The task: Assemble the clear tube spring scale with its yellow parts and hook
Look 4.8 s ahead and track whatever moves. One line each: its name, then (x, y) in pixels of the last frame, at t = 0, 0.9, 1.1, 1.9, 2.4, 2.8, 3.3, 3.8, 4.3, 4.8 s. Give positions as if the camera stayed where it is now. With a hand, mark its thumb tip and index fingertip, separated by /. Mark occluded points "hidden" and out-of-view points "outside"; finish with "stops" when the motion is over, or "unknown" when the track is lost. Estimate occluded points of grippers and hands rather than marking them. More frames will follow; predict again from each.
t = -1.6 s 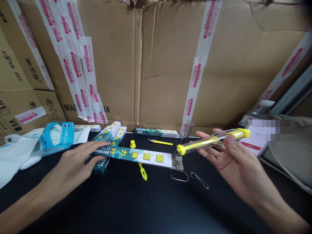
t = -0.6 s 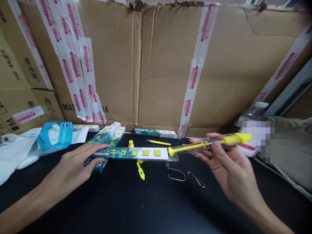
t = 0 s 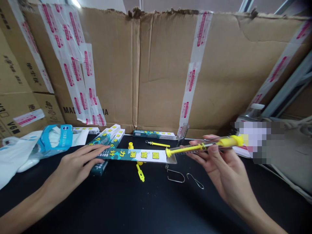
assembled clear tube spring scale: (206, 146) (202, 149) (196, 151) (193, 158) (193, 165) (189, 163) (178, 155) (176, 158) (169, 160) (172, 165)
left hand: (102, 158)/(109, 149) (99, 152)/(104, 144) (100, 154)/(105, 145) (105, 161)/(109, 149) (106, 162)/(111, 151) (104, 159)/(109, 148) (108, 161)/(112, 150) (108, 163)/(113, 152) (103, 158)/(108, 150) (106, 160)/(109, 151)
right hand: (212, 143)/(206, 138) (206, 146)/(201, 140) (199, 151)/(196, 144) (190, 159)/(189, 158) (178, 166)/(176, 157) (183, 161)/(179, 159) (184, 156)/(178, 151) (177, 160)/(175, 155) (173, 167)/(173, 167) (175, 163)/(176, 170)

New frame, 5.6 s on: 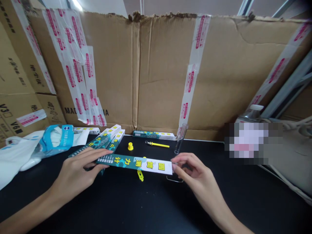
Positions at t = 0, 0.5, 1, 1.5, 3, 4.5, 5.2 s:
long teal and white box: (134, 163) (132, 160) (135, 163) (136, 161) (112, 149) (109, 150) (106, 150)
left hand: (109, 162)/(112, 153) (107, 162)/(111, 153) (107, 165)/(113, 157) (107, 164)/(113, 156) (102, 157)/(104, 145) (97, 154)/(101, 142) (127, 198)/(130, 208)
right hand: (173, 164)/(172, 162) (173, 163)/(171, 155) (173, 165)/(170, 157) (176, 160)/(174, 154) (171, 182)/(158, 176) (189, 155)/(182, 154) (177, 163)/(164, 154)

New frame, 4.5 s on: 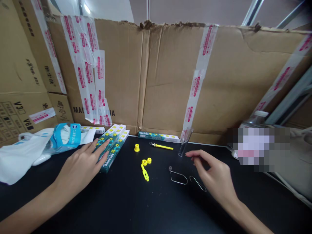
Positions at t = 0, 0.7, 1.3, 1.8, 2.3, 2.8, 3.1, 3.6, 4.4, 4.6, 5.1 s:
yellow rod with spring: (162, 146) (162, 146) (157, 145) (153, 160) (143, 161) (141, 161) (144, 163) (147, 173) (150, 176) (148, 168) (146, 162)
yellow ring cap: (144, 162) (144, 162) (144, 162) (144, 162) (144, 162) (148, 159) (167, 162) (163, 172) (142, 175) hidden hidden
left hand: (105, 153)/(109, 141) (135, 195)/(138, 205) (143, 158)/(144, 169) (145, 157)/(141, 146) (141, 153)/(143, 161) (145, 158)/(145, 163) (147, 162)/(146, 166) (153, 175)/(150, 175) (151, 176)/(144, 174) (148, 166)/(144, 171) (144, 159)/(146, 165)
right hand: (194, 157)/(187, 157) (182, 165)/(169, 156) (157, 150)/(156, 143) (153, 164)/(147, 163) (151, 163)/(149, 150) (151, 161)/(150, 160) (166, 165)/(164, 159) (158, 176)/(164, 175) (169, 173)/(160, 164) (185, 158)/(175, 154) (183, 164)/(179, 165)

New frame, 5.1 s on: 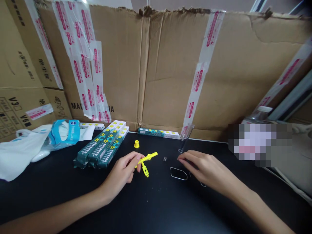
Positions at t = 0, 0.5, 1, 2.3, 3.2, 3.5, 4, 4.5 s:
yellow rod with spring: (145, 159) (145, 161) (147, 161) (150, 171) (150, 171) (152, 173) (152, 177) (154, 178)
metal wire hook: (199, 181) (198, 179) (193, 172) (165, 166) (160, 166) (160, 164) (160, 169) (160, 173)
left hand: (144, 155)/(146, 161) (148, 160)/(148, 168) (149, 163)/(150, 167) (152, 168)/(151, 180) (147, 169)/(147, 180) (150, 172)/(150, 180) (148, 172)/(147, 185) (153, 177)/(154, 179)
right hand: (183, 160)/(179, 161) (196, 176)/(199, 172) (192, 170)/(195, 175) (184, 172)/(162, 164) (173, 173)/(162, 166) (170, 172)/(162, 167) (172, 175)/(161, 169) (179, 176)/(161, 169)

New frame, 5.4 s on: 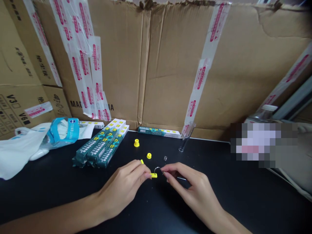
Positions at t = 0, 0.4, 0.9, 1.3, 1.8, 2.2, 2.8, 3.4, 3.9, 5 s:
yellow rod with spring: (152, 175) (151, 174) (152, 177) (152, 182) (156, 187) (155, 189) (151, 186) (153, 192) (153, 190) (154, 202)
metal wire hook: (158, 169) (158, 171) (160, 173) (160, 179) (160, 190) (161, 195) (151, 189) (153, 192) (151, 190) (153, 209)
left hand: (148, 171)/(152, 180) (146, 168)/(150, 179) (148, 171)/(151, 182) (150, 176)/(151, 185) (153, 183)/(151, 190) (150, 181)/(150, 191) (145, 175)/(146, 191) (144, 182)/(145, 197) (150, 184)/(143, 198) (141, 198)/(146, 206)
right hand: (167, 174)/(162, 173) (167, 176)/(159, 175) (170, 171)/(161, 166) (171, 177)/(157, 167) (168, 185)/(152, 177) (166, 185)/(152, 177) (165, 192)/(151, 179) (164, 194)/(167, 211) (164, 193)/(164, 210) (165, 197)/(163, 209)

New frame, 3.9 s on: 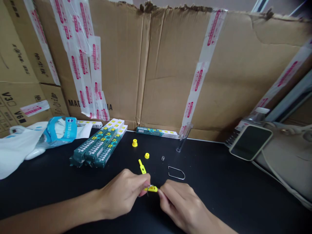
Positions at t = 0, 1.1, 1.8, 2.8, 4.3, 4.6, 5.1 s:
yellow rod with spring: (151, 189) (151, 200) (148, 178) (145, 175) (140, 172) (134, 172) (136, 173)
yellow ring cap: hidden hidden hidden hidden (136, 155) (135, 160) (133, 190)
metal wire hook: (149, 189) (150, 208) (150, 182) hidden (142, 205) (130, 172) (130, 183)
left hand: (148, 183)/(141, 197) (139, 197)/(144, 205) (145, 175)/(152, 173) (148, 176)/(153, 176) (141, 154)/(139, 150) (139, 153)/(142, 152) (143, 155)/(144, 151)
right hand: (161, 191)/(161, 208) (162, 195)/(161, 207) (221, 137)/(231, 127) (152, 190)/(151, 170) (156, 203)/(147, 194) (157, 201)/(147, 201) (160, 199)/(148, 200)

